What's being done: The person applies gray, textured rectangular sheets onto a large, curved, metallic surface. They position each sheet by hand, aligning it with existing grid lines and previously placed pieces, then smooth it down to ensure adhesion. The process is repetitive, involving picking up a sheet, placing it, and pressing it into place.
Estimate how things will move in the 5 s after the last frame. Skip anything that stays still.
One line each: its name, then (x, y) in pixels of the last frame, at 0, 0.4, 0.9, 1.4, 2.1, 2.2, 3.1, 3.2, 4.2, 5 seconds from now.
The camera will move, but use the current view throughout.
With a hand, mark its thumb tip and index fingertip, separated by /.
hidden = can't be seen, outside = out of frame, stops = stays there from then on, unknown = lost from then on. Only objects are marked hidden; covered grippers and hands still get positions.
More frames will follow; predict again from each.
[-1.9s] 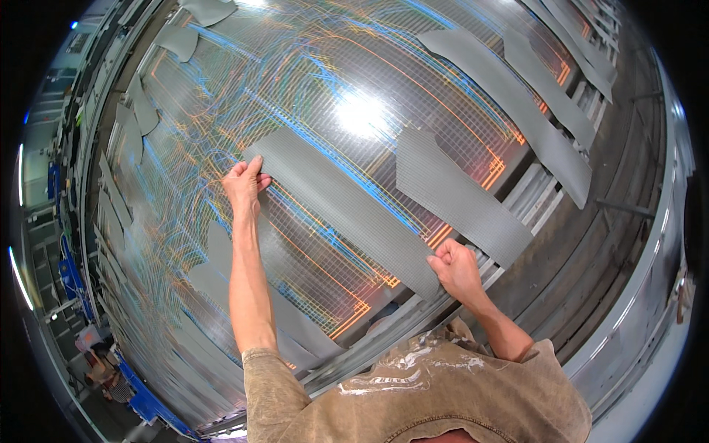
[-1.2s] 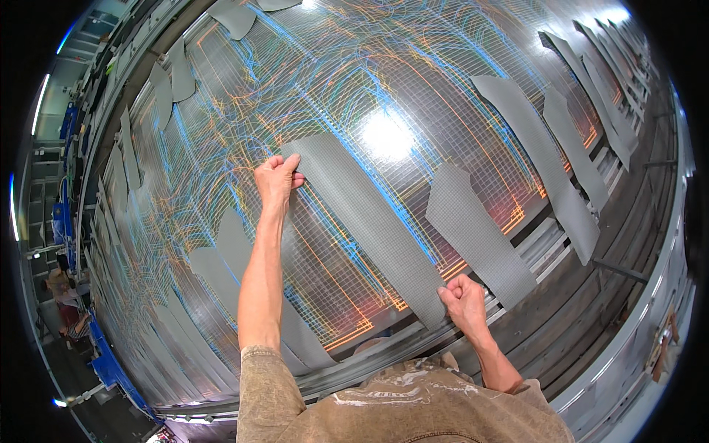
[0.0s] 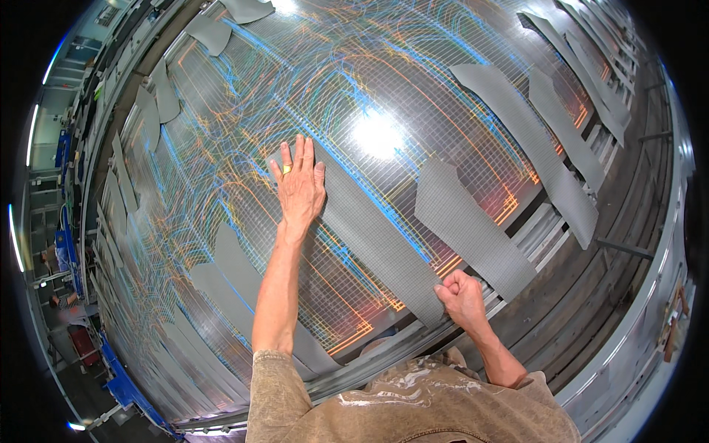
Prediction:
gray textured fabric sheet: (369, 236) (369, 237) (370, 234) (364, 226) (368, 232) (372, 235) (358, 223) (360, 225) (359, 225) (355, 230)

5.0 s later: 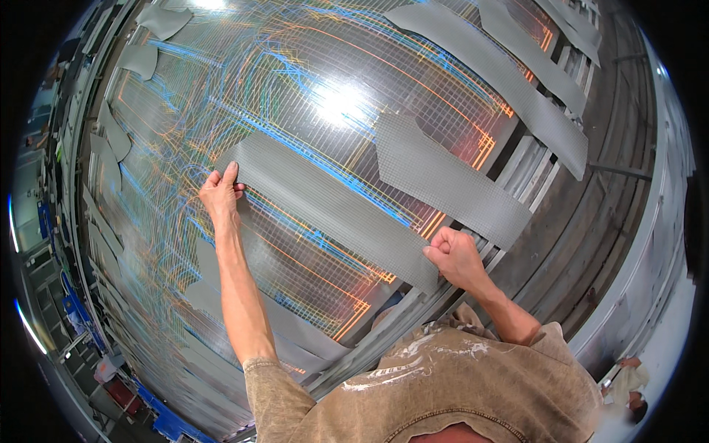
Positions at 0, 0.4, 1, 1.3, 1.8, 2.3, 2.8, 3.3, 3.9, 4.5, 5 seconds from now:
gray textured fabric sheet: (330, 207) (328, 207) (330, 207) (322, 202) (325, 203) (323, 204) (333, 203) (348, 212) (331, 211) stops
left hand: (234, 162)/(227, 168) (232, 161)/(228, 171) (234, 161)/(232, 170) (237, 161)/(235, 173) (239, 160)/(235, 177) (248, 156)/(217, 152) (283, 154)/(265, 132) (353, 194)/(326, 160) (319, 184)/(283, 163) (382, 230)/(351, 198) (400, 254)/(423, 229)
right hand: (428, 249)/(439, 253) (427, 249)/(438, 253) (428, 248)/(440, 253) (429, 247)/(439, 252) (430, 246)/(440, 251) (429, 246)/(440, 249) (428, 246)/(440, 251) (427, 243)/(437, 248) (439, 254)/(451, 241) (442, 252)/(447, 248) (450, 247)/(453, 245)

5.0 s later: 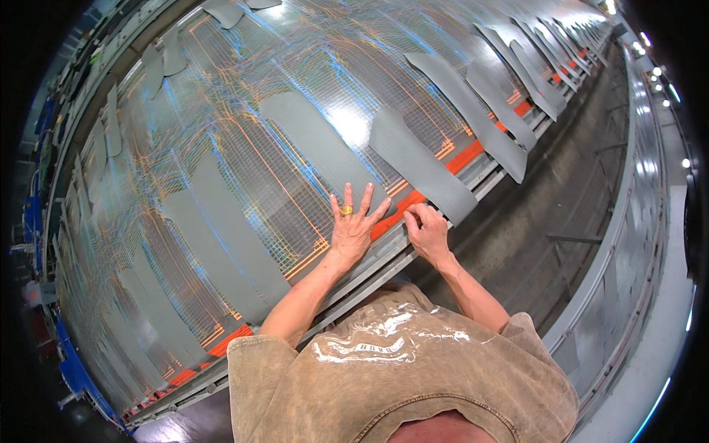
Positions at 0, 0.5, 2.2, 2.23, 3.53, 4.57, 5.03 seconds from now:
gray textured fabric sheet: (419, 166) (419, 166) (362, 126) (362, 130) (359, 144) (356, 145) (354, 144)
left hand: (363, 225)/(388, 200) (359, 237)/(383, 225) (311, 69)/(306, 70) (310, 73)/(305, 74) (302, 93)/(298, 92) stops
right hand: (408, 213)/(411, 213) (436, 211)/(441, 202) (412, 160)/(415, 156) (410, 161)/(413, 157) (412, 180)/(419, 185) stops

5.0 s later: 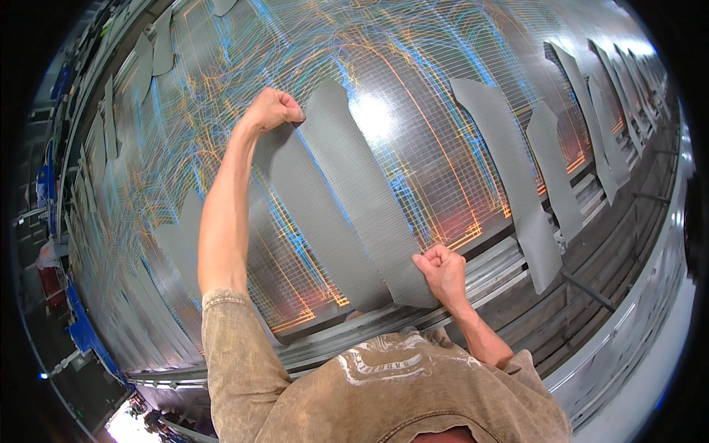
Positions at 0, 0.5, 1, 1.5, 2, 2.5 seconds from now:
gray textured fabric sheet: (362, 193) (363, 190) (364, 192) (372, 190) stops
left hand: (301, 117)/(295, 116) (303, 119)/(297, 117) (303, 115)/(297, 111) (345, 180)/(331, 144) (378, 183)/(361, 141) (377, 184)/(357, 141)

